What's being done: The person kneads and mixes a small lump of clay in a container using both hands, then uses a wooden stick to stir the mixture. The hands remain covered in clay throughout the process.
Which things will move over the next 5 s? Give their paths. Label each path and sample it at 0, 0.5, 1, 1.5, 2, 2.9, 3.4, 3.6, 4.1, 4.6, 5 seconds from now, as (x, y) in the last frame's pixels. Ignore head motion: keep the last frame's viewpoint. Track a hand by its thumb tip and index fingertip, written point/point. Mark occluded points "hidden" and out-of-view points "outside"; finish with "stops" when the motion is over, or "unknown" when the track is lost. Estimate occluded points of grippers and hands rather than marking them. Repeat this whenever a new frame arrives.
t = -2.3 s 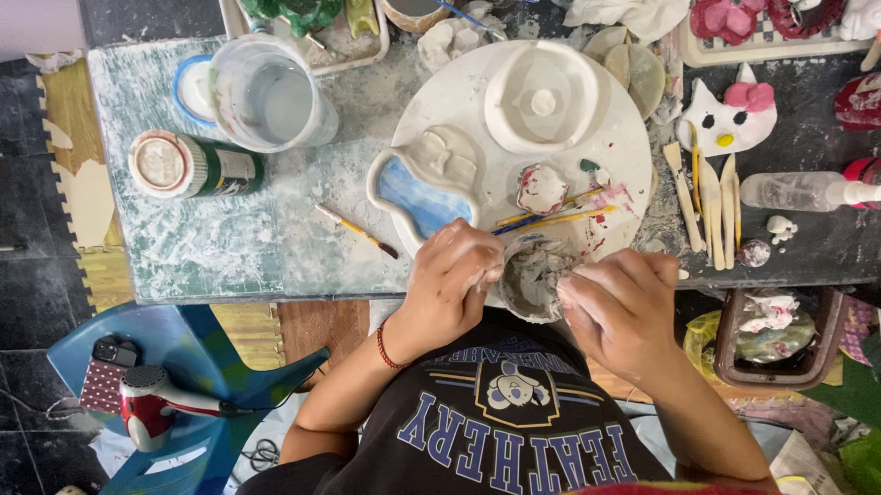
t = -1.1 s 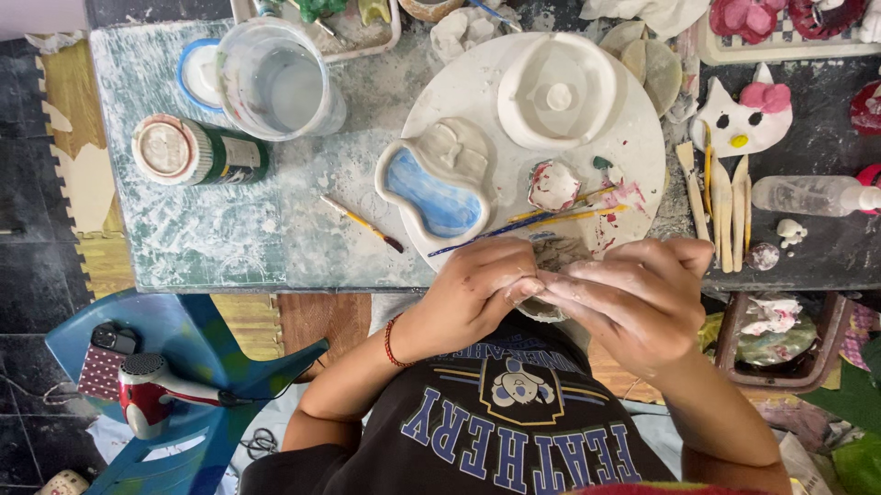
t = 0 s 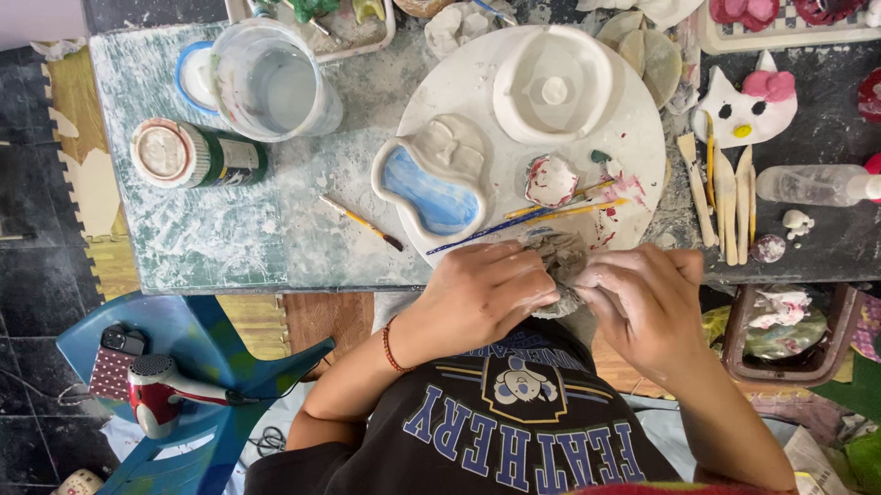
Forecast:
small lump of white clay: (558, 293) (561, 288) (557, 277) (552, 265) (546, 252) (591, 245) (579, 275) (574, 273) (565, 301) (533, 260) (524, 257)
left hand: (548, 307)/(546, 291) (562, 299)/(544, 285) (549, 286)/(545, 275) (528, 291)/(538, 261) (541, 263)/(546, 250) (566, 267)/(569, 212) (560, 287)/(559, 268) (562, 289)/(558, 260) (550, 314)/(553, 292) (530, 269)/(532, 255) (524, 266)/(525, 252)
right hand: (577, 288)/(588, 277) (575, 288)/(574, 275) (573, 292)/(581, 277) (570, 302)/(574, 282) (570, 311)/(582, 298) (583, 249)/(619, 230) (574, 276)/(594, 265) (571, 278)/(587, 262) (568, 307)/(578, 286) (570, 293)/(578, 283) (553, 287)/(580, 286)

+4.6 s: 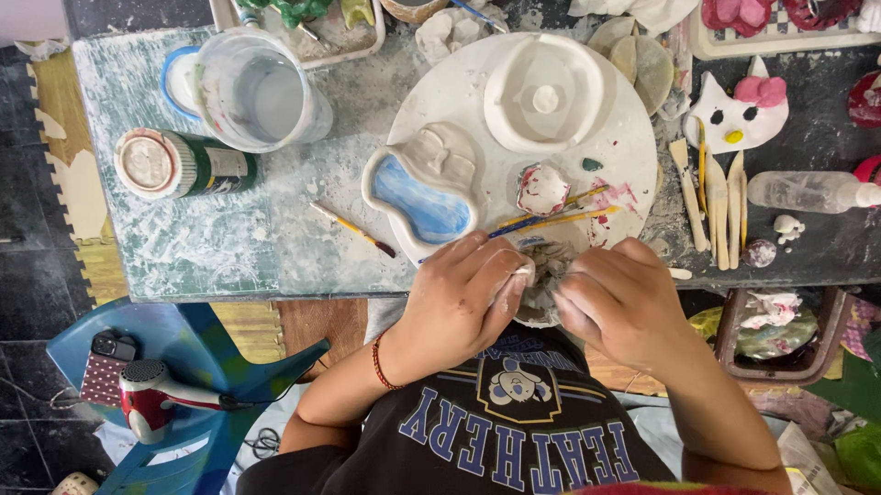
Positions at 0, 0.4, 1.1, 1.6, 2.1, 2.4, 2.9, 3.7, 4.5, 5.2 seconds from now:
right hand: (561, 302)/(569, 293) (545, 295)/(571, 295) (577, 316)/(554, 299) (547, 308)/(573, 305) (565, 315)/(574, 298) (580, 316)/(575, 310) (556, 308)/(583, 312) (587, 314)/(581, 306) (579, 301)/(601, 310) (580, 306)/(583, 299)

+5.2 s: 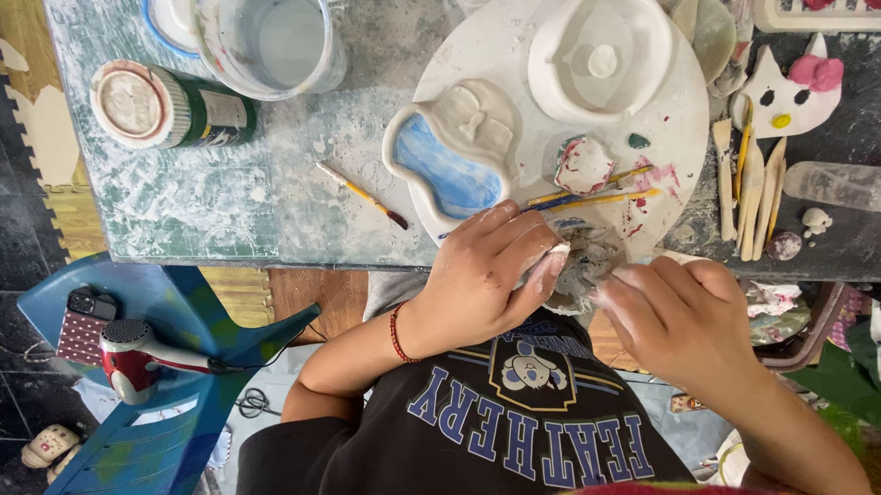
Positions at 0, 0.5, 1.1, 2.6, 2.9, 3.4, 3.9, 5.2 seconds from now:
small lump of white clay: (559, 249) (558, 250) (568, 253) (602, 304) (605, 288) hidden hidden (586, 325)
left hand: (556, 263)/(553, 250) (555, 266)/(555, 248) (566, 272)/(559, 253) (592, 330)/(591, 303) (583, 302)/(591, 270) (571, 292)/(590, 272) (578, 303)/(608, 268) (577, 333)/(586, 295)
right hand: (605, 294)/(611, 288) (602, 302)/(625, 302) (604, 312)/(599, 281) (605, 303)/(611, 295) (603, 297)/(623, 278) (666, 222)/(674, 220) (637, 255)/(634, 242) (583, 311)/(605, 316)

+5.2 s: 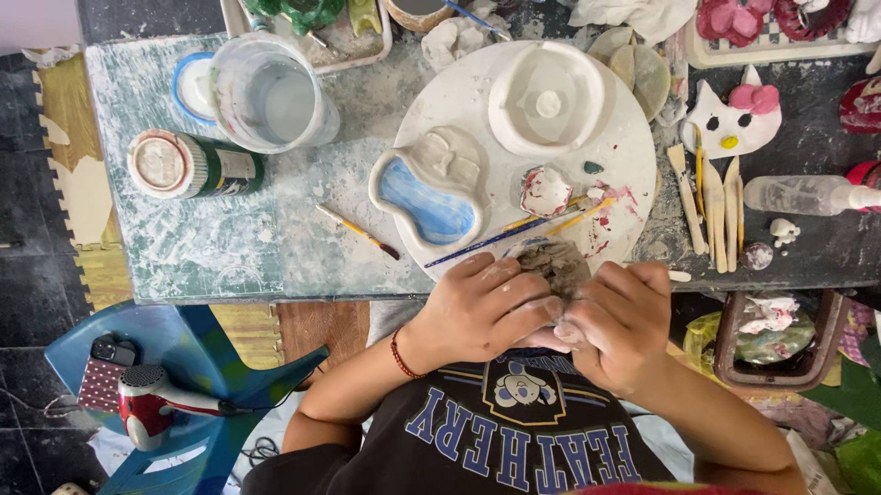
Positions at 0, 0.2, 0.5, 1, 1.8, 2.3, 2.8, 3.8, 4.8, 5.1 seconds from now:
small lump of white clay: (559, 330) (560, 333) (565, 327) (562, 325) (522, 299) (524, 299) (528, 301) (524, 295) (528, 293) (545, 294)
left hand: (553, 339)/(555, 301) (552, 340)/(554, 316) (546, 333)/(553, 325) (564, 339)/(551, 317) (528, 306)/(526, 289) (531, 302)/(523, 288) (533, 306)/(522, 292) (530, 300)/(516, 289) (533, 301)/(525, 288) (542, 306)/(536, 292)
right hand: (556, 317)/(575, 320) (558, 325)/(578, 332) (571, 317)/(574, 328) (566, 315)/(573, 326) (555, 303)/(572, 279) (573, 302)/(577, 291) (570, 295)/(577, 286) (566, 295)/(579, 294) (570, 313)/(563, 303) (551, 311)/(565, 292)

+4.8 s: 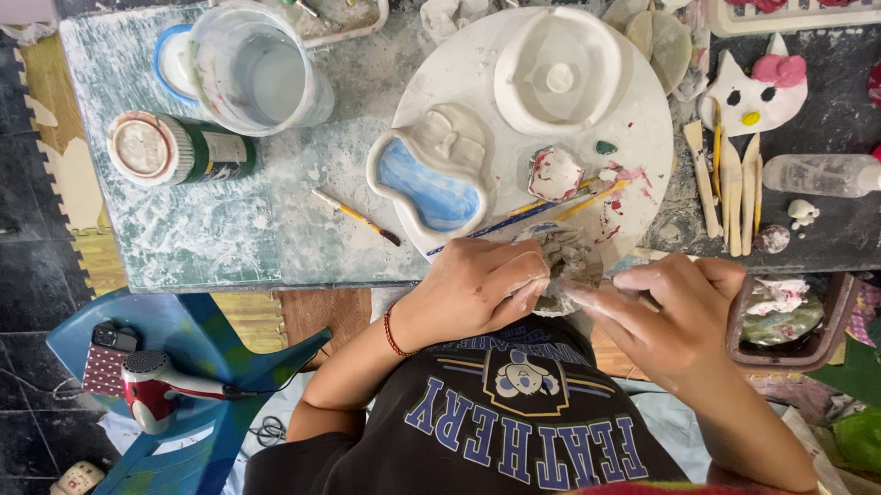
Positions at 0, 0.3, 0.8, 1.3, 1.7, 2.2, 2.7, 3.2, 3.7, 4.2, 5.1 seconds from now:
small lump of white clay: (540, 281) (557, 281) (562, 298) hidden hidden hidden hidden hidden hidden hidden hidden
left hand: (544, 289)/(536, 275) (554, 294)/(548, 280) (551, 303)/(554, 292) (548, 294)/(548, 278) (548, 299)/(564, 272) (558, 301)/(559, 276) (551, 289)/(584, 262) (517, 257)/(548, 231) (495, 253)/(536, 238) (495, 255)/(536, 237) (512, 250)/(541, 233)
right hand: (582, 301)/(577, 291) (563, 299)/(579, 280) (575, 313)/(589, 301) (582, 289)/(594, 280) (593, 297)/(598, 282) (574, 301)/(586, 285) (578, 297)/(591, 280) (590, 286)/(589, 275) (582, 299)/(576, 278) (584, 304)/(580, 288) (581, 312)/(585, 301)

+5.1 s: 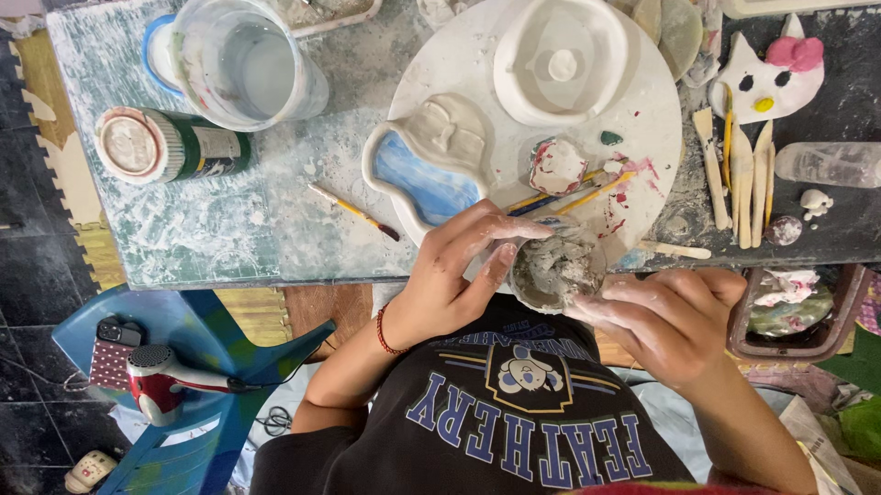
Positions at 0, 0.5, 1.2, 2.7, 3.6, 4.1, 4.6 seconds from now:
left hand: (512, 247)/(541, 230) (514, 244)/(544, 230) (518, 248)/(545, 230) (578, 269)/(573, 206) (576, 302)/(577, 295) (530, 282)/(530, 278) (543, 293)/(545, 290)
right hand: (584, 309)/(588, 298) (576, 303)/(603, 294) (568, 300)/(605, 292) (618, 237)/(621, 232) (582, 287)/(591, 287) (590, 277)/(599, 266) (586, 291)/(578, 285)

